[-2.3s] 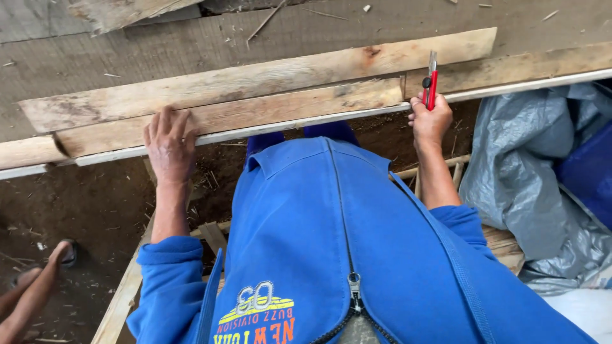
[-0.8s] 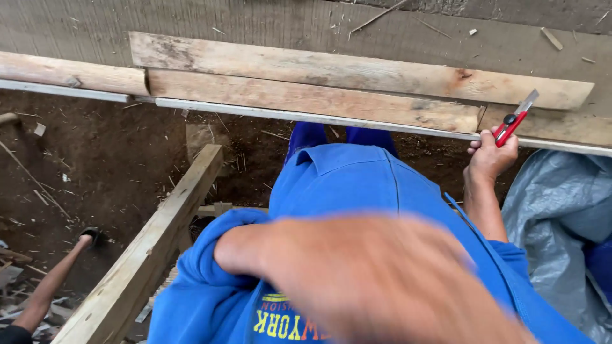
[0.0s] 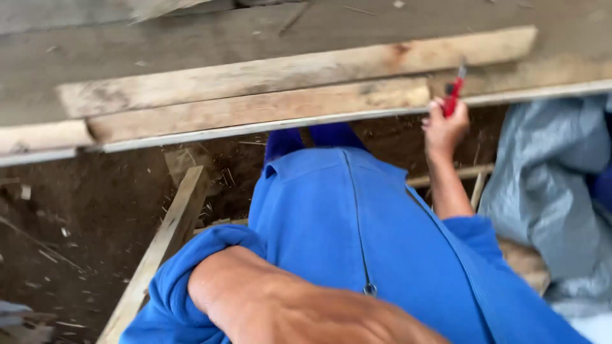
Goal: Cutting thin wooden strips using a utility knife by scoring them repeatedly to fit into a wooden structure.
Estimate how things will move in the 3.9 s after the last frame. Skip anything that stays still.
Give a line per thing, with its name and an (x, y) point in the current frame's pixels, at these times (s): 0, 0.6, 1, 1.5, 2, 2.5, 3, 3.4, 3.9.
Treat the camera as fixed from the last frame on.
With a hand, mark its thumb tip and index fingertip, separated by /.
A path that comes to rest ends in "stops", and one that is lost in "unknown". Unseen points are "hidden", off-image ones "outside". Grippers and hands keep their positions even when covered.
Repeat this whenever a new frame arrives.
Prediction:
red utility knife: (454, 92) (494, 62) (551, 37) (446, 69) (436, 73) (431, 76) (432, 75) (436, 78) hidden
short pale wooden strip: (260, 110) (307, 103) (316, 108) outside stops
long wooden strip with reddish knot: (301, 70) (301, 70) (301, 70) (301, 70) (317, 66) (321, 65) (322, 64) (333, 58) (318, 58)
left hand: (362, 139)/(381, 113) (312, 113)/(302, 83) (310, 91)/(313, 86) (309, 75)/(306, 36) (303, 80)/(297, 54) (302, 64)/(300, 57) (302, 69)/(299, 63) (295, 65)/(297, 66) (292, 60)/(302, 56)
right hand: (443, 93)/(447, 97) (467, 94)/(474, 84) (510, 70)/(523, 61) (436, 86)/(445, 87) (430, 90)/(439, 85) (429, 92)/(434, 81) (428, 93)/(435, 84) (439, 91)/(440, 86) (508, 15)/(508, 12)

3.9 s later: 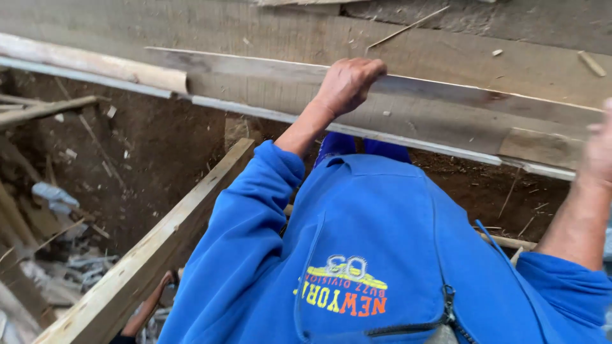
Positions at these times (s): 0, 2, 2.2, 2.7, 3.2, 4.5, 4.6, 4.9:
red utility knife: hidden hidden hidden (532, 124) (545, 128) (544, 138) (546, 137) (539, 134)
long wooden strip with reddish knot: (392, 84) (346, 119) (345, 127) (307, 107) (319, 116) (322, 113) stops
left hand: (367, 79)/(378, 78) (353, 108)/(345, 101) (346, 115)/(335, 106) (279, 93)/(266, 88) (287, 100)/(275, 93) (295, 100)/(283, 95) stops

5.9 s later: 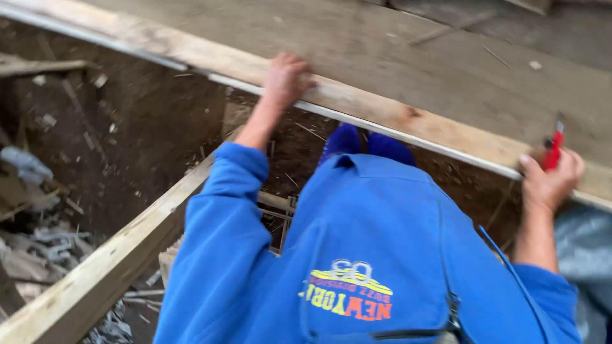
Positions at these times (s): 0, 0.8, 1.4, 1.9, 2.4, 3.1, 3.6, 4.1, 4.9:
red utility knife: (555, 146) (560, 144) (435, 106) (329, 70) (329, 72) (318, 73) (211, 74) (181, 58) (183, 56)
long wooden strip with reddish knot: (330, 94) (310, 92) (238, 70) (229, 53) (234, 48) (212, 50) (138, 29) stops
left hand: (316, 85)/(309, 75) (266, 74)/(255, 50) (192, 50)/(180, 25) (180, 55)/(172, 23) (171, 51)/(172, 23) (177, 53)/(189, 26) stops
right hand: (524, 157)/(551, 151) (528, 154)/(555, 153) (425, 109)/(427, 111) (319, 89)/(332, 77) (320, 88)/(332, 74) (314, 89)/(321, 76) (205, 87)/(217, 70) (178, 80)/(188, 59) (179, 78)/(188, 56)

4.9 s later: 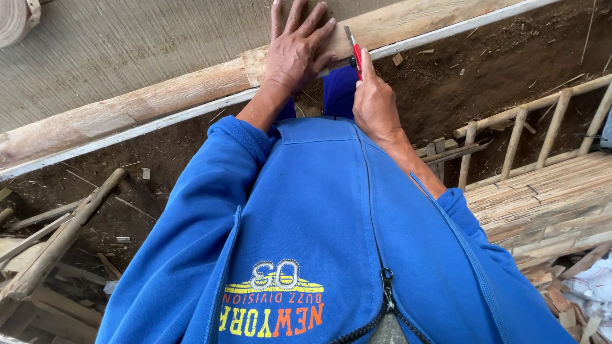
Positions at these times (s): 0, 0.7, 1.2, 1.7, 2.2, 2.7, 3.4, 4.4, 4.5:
red utility knife: (357, 54) (357, 67) (359, 74) (364, 62) (356, 54) (356, 52) (357, 71) (356, 52) (356, 49)
right hand: (360, 82)/(366, 49) (362, 96)/(368, 64) (363, 103)/(368, 71) (366, 89)/(375, 58) (360, 81)/(367, 46) (361, 81)/(365, 47) (361, 99)/(367, 69) (362, 78)/(365, 43) (364, 77)/(366, 42)

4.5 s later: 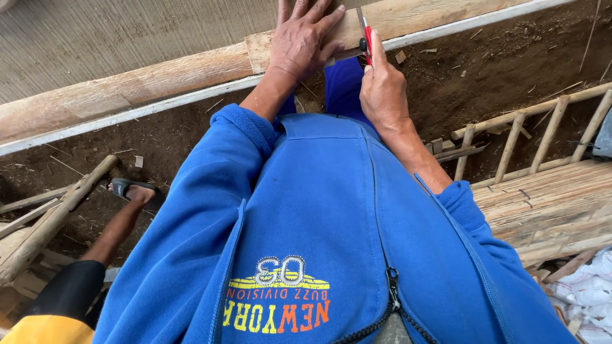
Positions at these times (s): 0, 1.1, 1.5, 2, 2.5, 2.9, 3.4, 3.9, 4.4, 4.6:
red utility knife: (366, 38) (364, 61) (383, 77) (412, 10) (408, 2) (405, 3) (406, 4) outside outside (402, 1)
long wooden strip with reddish knot: (440, 9) (440, 9) (440, 9) (461, 17) outside (467, 1) (452, 3) (430, 8) (446, 6) (443, 11)
curved pinkish wooden strip: (134, 88) (134, 88) (134, 88) (134, 88) (134, 88) (134, 88) (134, 88) (110, 95) (104, 96) (112, 97)
left hand: (342, 46)/(341, 9) (341, 46)/(341, 9) (343, 53)/(342, 8) (344, 57)/(340, 14) (340, 51)/(337, 10) (320, 53)/(322, 15) (256, 53)/(238, 23) (145, 78)/(101, 70) (100, 84)/(29, 90) (102, 90)/(21, 91)
right hand: (372, 68)/(377, 31) (368, 94)/(374, 60) (384, 100)/(397, 70) (407, 26)/outside (404, 28)/(414, 1) (395, 26)/(411, 21) (398, 27)/(414, 25) (404, 17)/(423, 14) (395, 22)/(420, 4) (383, 34)/(406, 3)

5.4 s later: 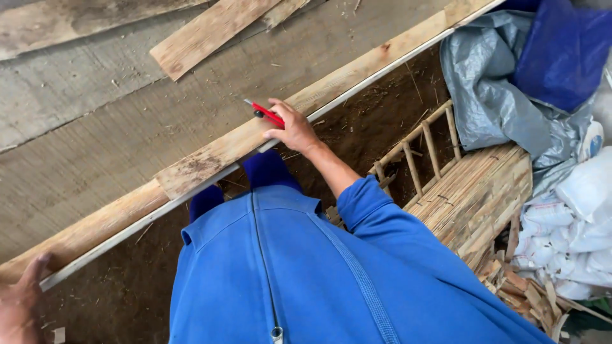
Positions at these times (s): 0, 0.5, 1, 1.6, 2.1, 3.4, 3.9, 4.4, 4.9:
red utility knife: (266, 114) (270, 107) (268, 107) (266, 104) (269, 100) (323, 74) (321, 73) (324, 87) (334, 80)
long wooden strip with reddish knot: (316, 96) (319, 93) (322, 91) (312, 97) (318, 93) (326, 89) (332, 79) (330, 83) (329, 85)
curved pinkish wooden strip: (62, 248) (73, 234) (40, 255) (24, 268) (21, 271) (78, 239) stops
left hand: (53, 249)/(44, 283) (98, 234)/(26, 218) (100, 229)/(74, 215) (103, 227)/(74, 222) (111, 221)/(85, 214) (183, 164)/(186, 154) (192, 160)/(190, 152) (195, 169)/(192, 150) (195, 177)/(195, 152)
right hand: (265, 137)/(270, 114) (268, 133)/(267, 105) (267, 131)/(266, 101) (265, 131)/(272, 106) (269, 124)/(277, 104) (315, 87)/(327, 79) (312, 85)/(323, 77) (319, 100)/(327, 92) (332, 88)/(337, 83)

